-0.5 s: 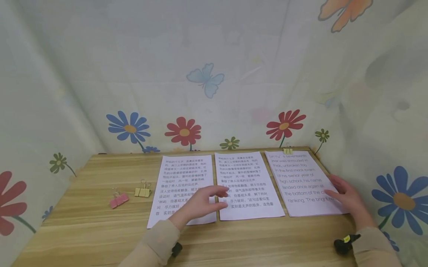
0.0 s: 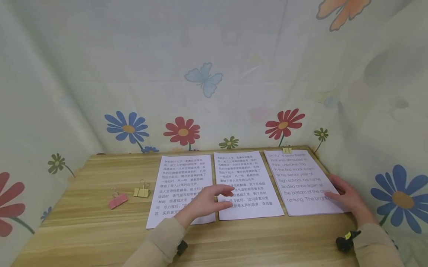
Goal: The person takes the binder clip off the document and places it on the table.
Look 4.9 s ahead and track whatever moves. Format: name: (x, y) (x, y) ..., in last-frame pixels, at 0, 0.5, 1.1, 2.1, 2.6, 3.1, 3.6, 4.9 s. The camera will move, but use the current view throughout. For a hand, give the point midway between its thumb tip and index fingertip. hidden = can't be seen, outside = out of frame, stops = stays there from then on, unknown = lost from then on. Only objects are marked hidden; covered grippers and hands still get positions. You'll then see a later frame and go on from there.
white document with English text: (304, 180) (304, 180) (304, 180) (305, 178) (308, 174) (310, 160) (299, 158) (268, 164)
yellow binder clip: (287, 150) (287, 150) (287, 150) (286, 149) (288, 142) (297, 120) (286, 112) (249, 119)
left hand: (229, 195) (234, 195) (239, 195) (251, 195) (258, 189) (263, 176) (259, 149) (237, 112)
right hand: (319, 182) (320, 184) (323, 184) (329, 181) (333, 177) (338, 167) (327, 167) (302, 168)

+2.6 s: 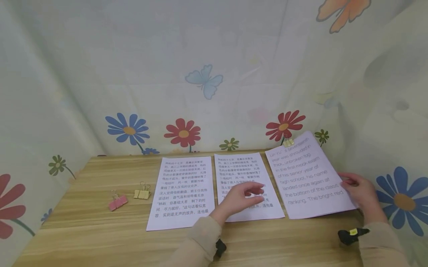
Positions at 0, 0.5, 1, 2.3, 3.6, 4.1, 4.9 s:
white document with English text: (308, 176) (311, 161) (299, 159) (268, 166) (265, 165) (267, 170) (272, 166)
yellow binder clip: (288, 143) (297, 122) (287, 114) (250, 121) (247, 124) (246, 124) (233, 133)
left hand: (259, 191) (264, 177) (260, 151) (237, 113) (240, 118) (239, 117) (225, 127)
right hand: (334, 179) (339, 168) (328, 168) (303, 170) stops

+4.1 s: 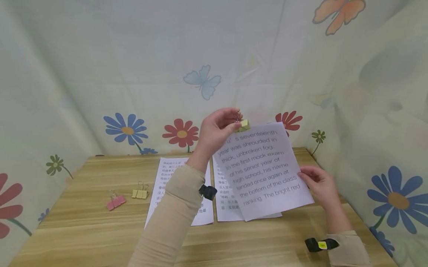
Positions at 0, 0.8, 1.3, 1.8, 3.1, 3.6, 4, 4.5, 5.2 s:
white document with English text: (263, 170) (268, 166) (268, 166) (269, 166) (269, 168) (275, 167) (282, 167) (294, 169) (308, 172)
yellow binder clip: (243, 125) (230, 134) (219, 148) (205, 160) (158, 189) (142, 196) (134, 211) (131, 217) (130, 217)
left hand: (235, 118) (222, 128) (214, 144) (199, 155) (154, 182) (140, 190) (134, 200) (131, 204) (126, 198)
right hand: (293, 170) (296, 171) (296, 172) (295, 174) (293, 177) (298, 176) (304, 177) (314, 181) (330, 180)

